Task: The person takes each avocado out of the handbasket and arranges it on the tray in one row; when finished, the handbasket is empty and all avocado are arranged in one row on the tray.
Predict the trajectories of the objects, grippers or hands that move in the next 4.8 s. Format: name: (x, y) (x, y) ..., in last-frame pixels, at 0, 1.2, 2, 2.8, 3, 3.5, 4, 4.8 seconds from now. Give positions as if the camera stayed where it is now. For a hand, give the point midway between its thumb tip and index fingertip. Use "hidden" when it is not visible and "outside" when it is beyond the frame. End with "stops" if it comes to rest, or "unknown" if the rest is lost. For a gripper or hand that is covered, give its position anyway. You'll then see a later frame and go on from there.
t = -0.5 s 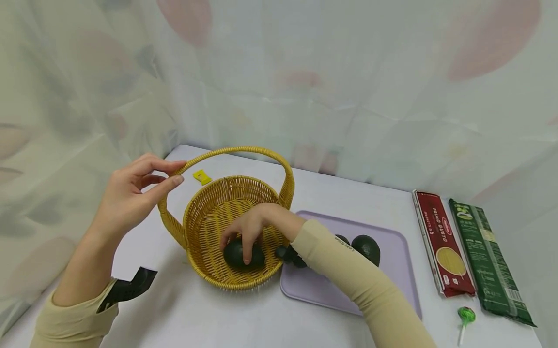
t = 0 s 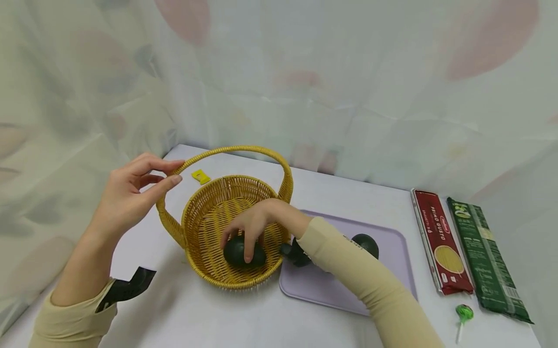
dark green avocado: (243, 253) (286, 236) (330, 238) (366, 247) (376, 249) (393, 257) stops
right hand: (227, 256) (270, 237) (315, 235) (353, 242) (363, 244) (383, 249) stops

